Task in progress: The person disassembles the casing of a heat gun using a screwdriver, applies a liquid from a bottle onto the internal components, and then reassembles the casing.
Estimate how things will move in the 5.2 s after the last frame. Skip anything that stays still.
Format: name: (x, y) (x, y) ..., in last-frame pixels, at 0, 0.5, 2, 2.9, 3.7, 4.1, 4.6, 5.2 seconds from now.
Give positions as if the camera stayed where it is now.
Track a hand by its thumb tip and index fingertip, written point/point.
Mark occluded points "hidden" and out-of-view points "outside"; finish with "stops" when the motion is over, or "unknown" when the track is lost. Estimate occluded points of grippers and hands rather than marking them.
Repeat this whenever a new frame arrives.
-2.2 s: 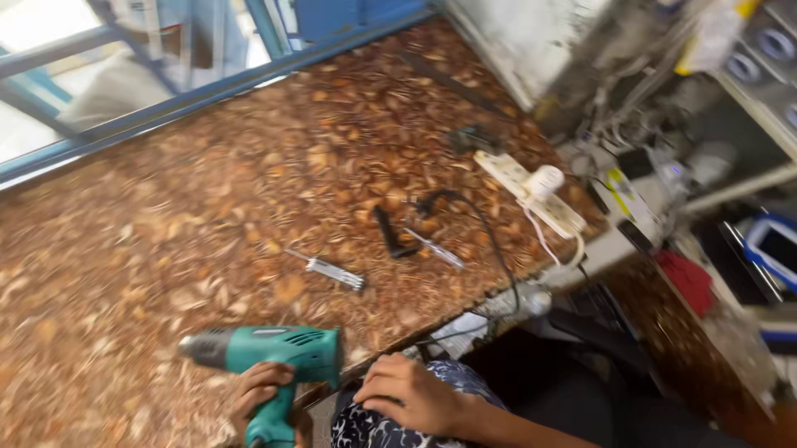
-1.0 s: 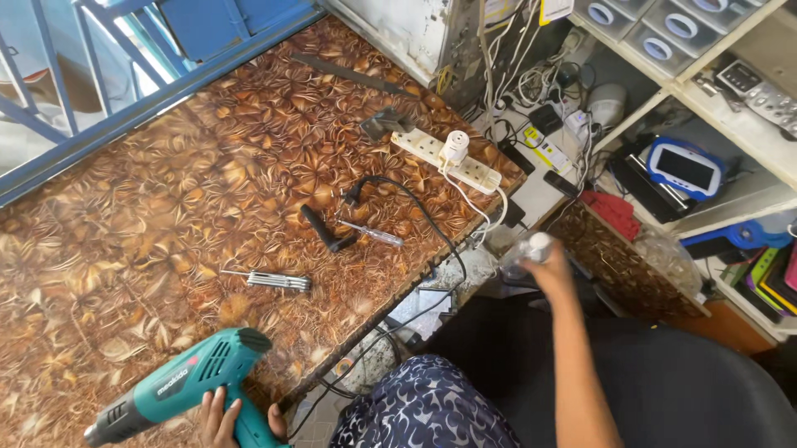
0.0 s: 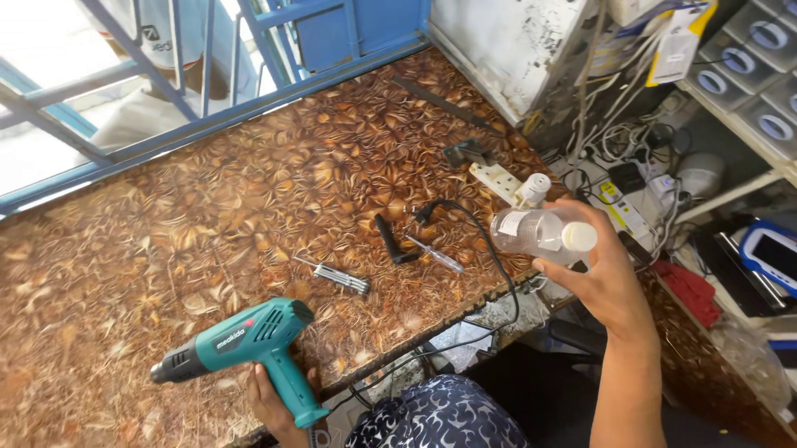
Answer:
teal heat gun: (249, 339) (259, 336) (253, 343) (262, 311) (262, 305) (278, 321) (257, 327) (255, 339)
clear plastic bottle with white cap: (539, 234) (459, 215) (461, 223) stops
left hand: (313, 370)/(258, 367) (307, 381)/(267, 381) (343, 441)/outside (335, 320)/(330, 290) (319, 308)/(314, 279) (290, 294)/(279, 266) (189, 362)/(189, 338) (179, 391)/(160, 378)
right hand: (537, 260)/(554, 206) (455, 229)/(482, 192) (316, 419)/(314, 395) (376, 300)/(370, 277) (334, 299)/(330, 293) (298, 326)/(291, 290) (328, 413)/(314, 364) outside/(320, 409)

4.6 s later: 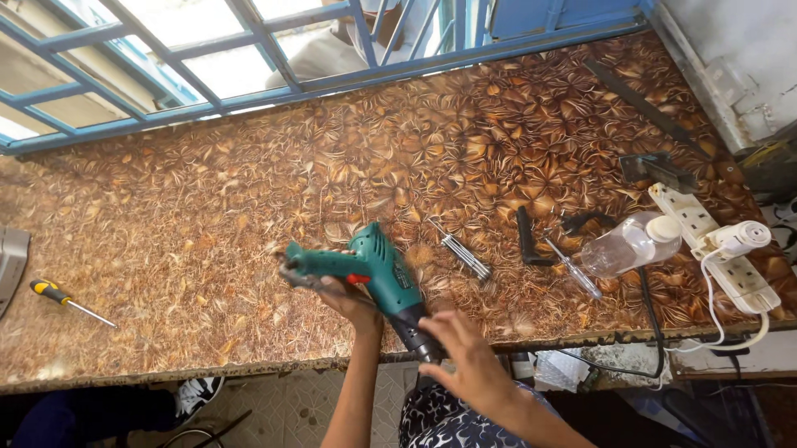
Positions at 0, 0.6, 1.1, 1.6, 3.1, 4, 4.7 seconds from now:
teal heat gun: (384, 271) (379, 280) (381, 259) (373, 259) (398, 282) (431, 279) (433, 276)
left hand: (327, 279)/(329, 259) (315, 300)/(300, 283) (355, 327)/(332, 314) (383, 330)/(348, 314) (424, 352)/(440, 311) (477, 309)/(482, 272) (468, 293)/(477, 260)
right hand: (421, 372)/(422, 324) (408, 403)/(411, 364) (413, 308)/(426, 276) (410, 290)/(426, 260) (477, 354)/(456, 340) (499, 307)/(504, 263) (512, 296)/(507, 260)

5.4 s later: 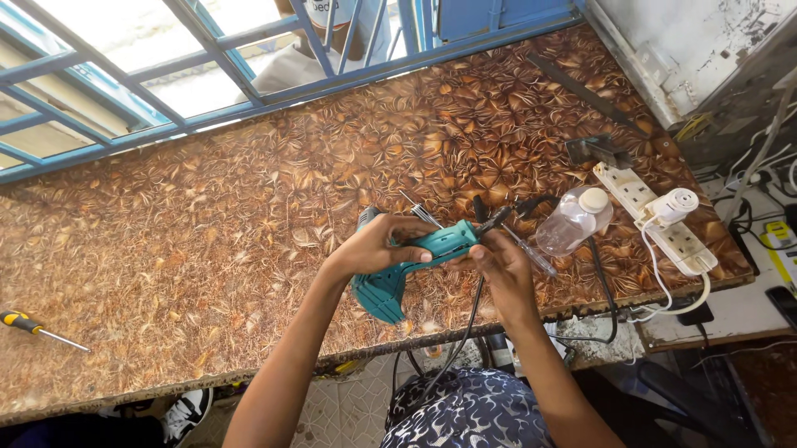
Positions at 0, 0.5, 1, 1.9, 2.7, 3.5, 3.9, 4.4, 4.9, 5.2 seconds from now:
teal heat gun: (392, 269) (389, 270) (388, 262) (394, 235) (389, 237) (389, 236) (394, 245) (400, 278) stops
clear plastic bottle with white cap: (573, 221) (573, 221) (570, 222) (580, 173) (542, 159) (549, 173) (563, 176) (606, 217) (599, 262) (602, 271)
left hand: (431, 256)/(438, 228) (437, 271)/(441, 239) (437, 242)/(439, 222) (442, 210)/(448, 207) (439, 208)/(444, 209) (436, 207)/(443, 206) (441, 216)/(447, 212) (450, 268)/(458, 215) (456, 273)/(458, 214) (457, 274)/(458, 214)
right hand: (475, 252)/(465, 232) (471, 252)/(465, 230) (547, 243)/(552, 226) (583, 191)/(526, 150) (497, 179)/(458, 152) (505, 184)/(478, 155) (537, 184)/(490, 156) (577, 256)/(553, 183) (577, 293)/(597, 225) (572, 296)/(598, 233)

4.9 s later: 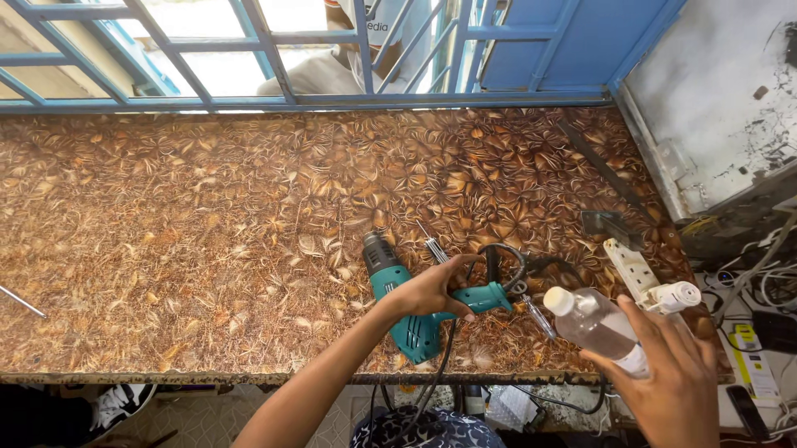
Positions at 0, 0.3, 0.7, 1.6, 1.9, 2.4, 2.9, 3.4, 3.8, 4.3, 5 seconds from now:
clear plastic bottle with white cap: (606, 333) (607, 341) (601, 339) (596, 335) (592, 333) (585, 330) (584, 331) (585, 335) (587, 335) (588, 339) (598, 345)
left hand: (469, 315)/(481, 257) (471, 316)/(480, 257) (470, 318)/(478, 257) (467, 317)/(479, 260) (468, 319)/(480, 262) (465, 324)/(481, 263) (463, 324)/(483, 267) (460, 320)/(482, 265) (459, 321)/(482, 262) (459, 321)/(487, 262) (454, 342)/(478, 275)
right hand: (590, 362)/(624, 301) (585, 364)/(622, 309) (578, 360)/(618, 307) (574, 356)/(612, 305) (570, 355)/(606, 303) (567, 353)/(598, 299) (563, 352)/(598, 297) (564, 358)/(600, 303) (566, 357)/(601, 304) (567, 362)/(603, 308) (576, 368)/(615, 318)

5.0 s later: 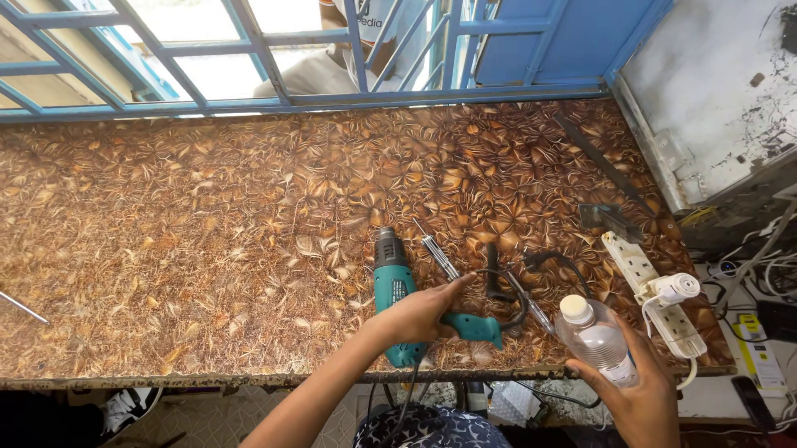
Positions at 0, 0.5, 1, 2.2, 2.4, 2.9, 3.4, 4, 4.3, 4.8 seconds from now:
clear plastic bottle with white cap: (596, 341) (616, 330) (618, 305) (598, 303) stops
left hand: (453, 341)/(475, 273) (448, 346)/(464, 291) (440, 335)/(468, 300) (440, 344)/(447, 300) (463, 352)/(462, 314) (471, 349)/(468, 308) (454, 347)/(449, 311) (470, 345)/(468, 308) (491, 331)/(490, 298) (492, 320)/(495, 289)
right hand: (574, 365)/(613, 314) (590, 346)/(631, 313) (599, 306)/(649, 292) (492, 352)/(486, 324) (489, 349)/(486, 322) (480, 351)/(471, 322) (470, 353)/(460, 312) (483, 351)/(471, 317) (507, 333)/(498, 313) (561, 306)/(620, 290)

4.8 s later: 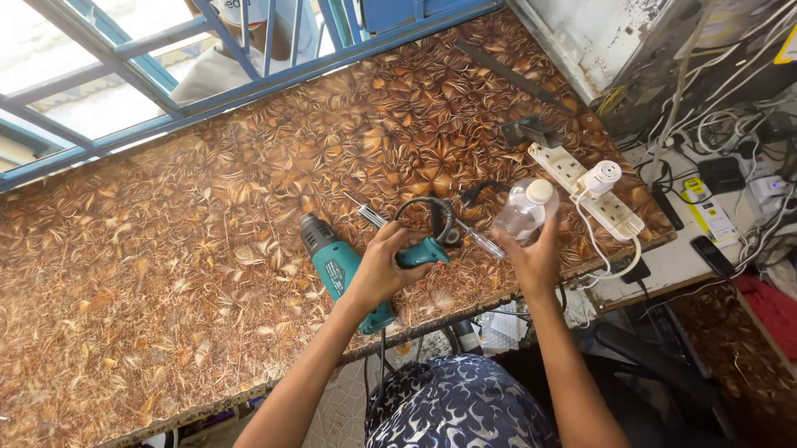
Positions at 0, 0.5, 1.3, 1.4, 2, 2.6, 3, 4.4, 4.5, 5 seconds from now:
teal heat gun: (351, 280) (350, 279) (347, 282) (347, 281) (348, 282) (349, 283) (351, 278) (355, 277) (352, 278) (328, 293)
clear plastic bottle with white cap: (524, 213) (527, 227) (513, 224) (512, 223) (511, 225) (511, 226) (530, 235) (520, 284) stops
left hand: (432, 268)/(426, 237) (433, 267)/(428, 238) (429, 270)/(423, 240) (429, 269)/(423, 240) (430, 271)/(425, 241) (430, 272)/(425, 242) (441, 266)/(435, 240) (411, 294)/(415, 263) (406, 293)/(411, 259) (350, 288)/(326, 251)
right hand: (492, 232)/(546, 198) (554, 245)/(519, 197) (541, 227)/(494, 197) (540, 228)/(494, 199) (537, 231)/(495, 204) (546, 231)/(496, 203) (559, 258)/(525, 203) (533, 312)/(521, 257) stops

